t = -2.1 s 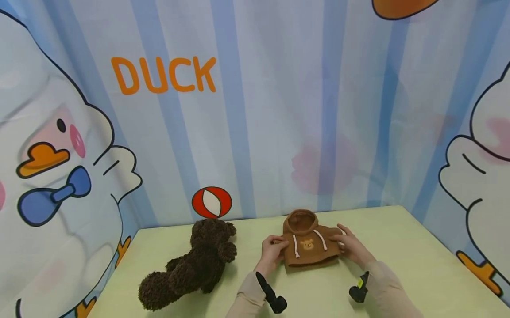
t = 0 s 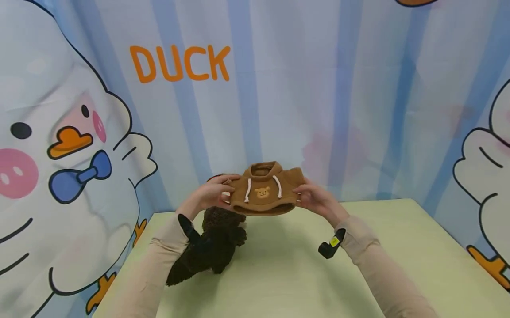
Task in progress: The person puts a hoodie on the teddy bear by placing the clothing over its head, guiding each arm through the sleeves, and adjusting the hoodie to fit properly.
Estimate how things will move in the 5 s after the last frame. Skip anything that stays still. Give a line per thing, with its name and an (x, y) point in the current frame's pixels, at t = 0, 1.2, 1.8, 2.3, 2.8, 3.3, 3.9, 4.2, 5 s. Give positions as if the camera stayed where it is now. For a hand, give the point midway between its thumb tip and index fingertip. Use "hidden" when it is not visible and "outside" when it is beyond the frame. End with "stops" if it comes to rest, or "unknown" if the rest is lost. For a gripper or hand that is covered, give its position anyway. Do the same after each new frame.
brown toy hoodie: (264, 191) (210, 221) (212, 221) (231, 221) (271, 227) (296, 233) (294, 235) (292, 237) (293, 224)
dark brown teddy bear: (214, 246) (214, 246) (202, 252) (226, 252) (270, 261) (303, 269) (299, 264) stops
left hand: (238, 180) (184, 218) (187, 225) (210, 226) (242, 229) (269, 242) (271, 234) (272, 244) (270, 214)
right hand: (288, 180) (233, 210) (235, 217) (255, 224) (297, 231) (321, 238) (320, 222) (312, 236) (314, 217)

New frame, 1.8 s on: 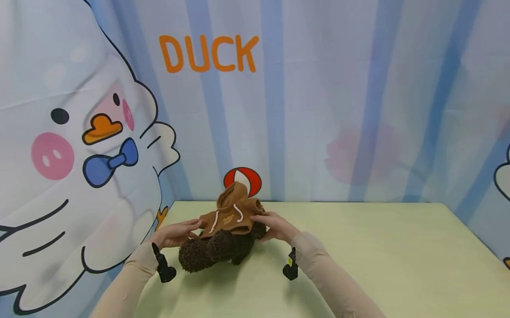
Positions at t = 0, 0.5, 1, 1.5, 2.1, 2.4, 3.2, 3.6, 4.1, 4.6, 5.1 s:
brown toy hoodie: (231, 215) (250, 216) (290, 225) (316, 233) (315, 235) (313, 237) (314, 224) (307, 198) (308, 207) stops
dark brown teddy bear: (222, 246) (246, 248) (294, 262) (331, 273) (335, 271) (335, 271) (335, 271) (335, 271) (335, 271) (331, 255) (325, 252)
left hand: (207, 216) (228, 219) (261, 224) (287, 239) (291, 232) (291, 242) (290, 212) (292, 192) (294, 212) (293, 226) (291, 230)
right hand: (254, 212) (274, 221) (317, 230) (343, 240) (343, 224) (334, 238) (337, 219) (328, 191) (325, 209) (335, 224) (336, 232)

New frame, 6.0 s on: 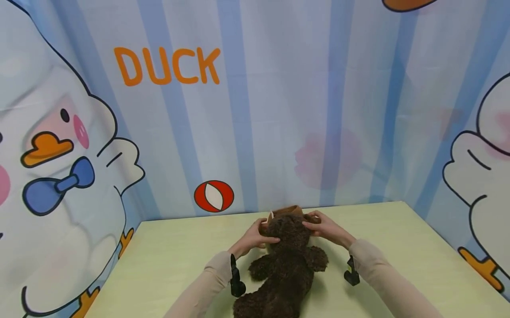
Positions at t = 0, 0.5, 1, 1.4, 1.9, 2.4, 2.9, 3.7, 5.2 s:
brown toy hoodie: (285, 212) (267, 223) (285, 219) (277, 228) (273, 225) (274, 228) (274, 228) (280, 225) (286, 237)
dark brown teddy bear: (287, 267) (292, 275) (294, 282) (294, 278) (284, 278) (283, 277) (284, 279) (285, 283) (289, 286)
left hand: (271, 223) (274, 229) (273, 234) (273, 239) (268, 242) (267, 244) (269, 244) (274, 236) (275, 239)
right hand: (300, 214) (299, 221) (306, 226) (304, 238) (297, 234) (299, 237) (298, 233) (288, 235) (292, 241)

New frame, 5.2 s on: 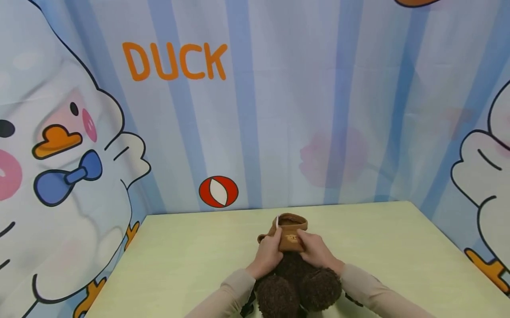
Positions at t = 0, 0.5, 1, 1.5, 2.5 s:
left hand: (279, 236) (279, 233) (280, 233) (280, 239) (266, 248)

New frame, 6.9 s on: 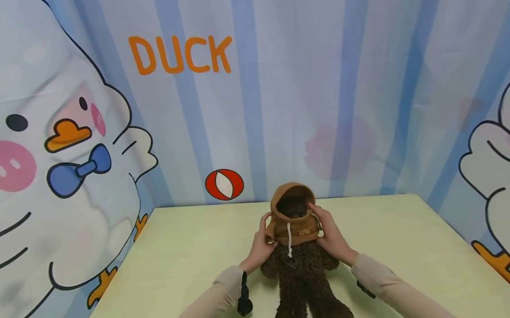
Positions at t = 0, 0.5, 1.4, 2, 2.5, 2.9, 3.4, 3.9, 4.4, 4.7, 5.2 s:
brown toy hoodie: (294, 222) (295, 225) (293, 240) (292, 243) (294, 236) (292, 235) (284, 203) (289, 212) (295, 217) (293, 215) (298, 217)
dark brown teddy bear: (302, 268) (305, 267) (295, 276) (294, 274) (287, 271) (287, 272) (311, 253) (305, 261) (303, 262) (296, 260) (302, 261)
left hand: (274, 221) (281, 224) (277, 242) (281, 241) (274, 238) (276, 239) (291, 216) unknown
right hand: (306, 214) (301, 221) (304, 238) (301, 237) unknown

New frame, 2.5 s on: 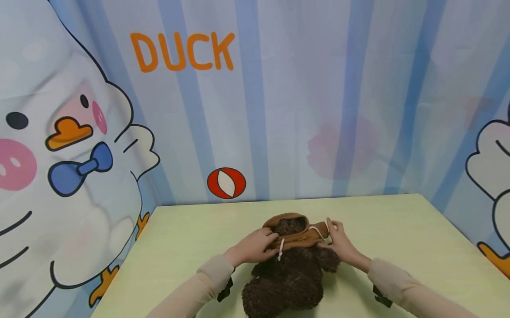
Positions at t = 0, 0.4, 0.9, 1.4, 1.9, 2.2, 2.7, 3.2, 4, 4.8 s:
brown toy hoodie: (296, 236) (295, 235) (287, 203) (292, 212) (298, 217) (295, 215) (301, 217) (298, 219) (296, 218) (299, 221)
dark brown teddy bear: (290, 271) (289, 272) (314, 254) (308, 261) (306, 263) (299, 260) (304, 261) stops
left hand: (277, 237) (279, 239) (294, 216) unknown

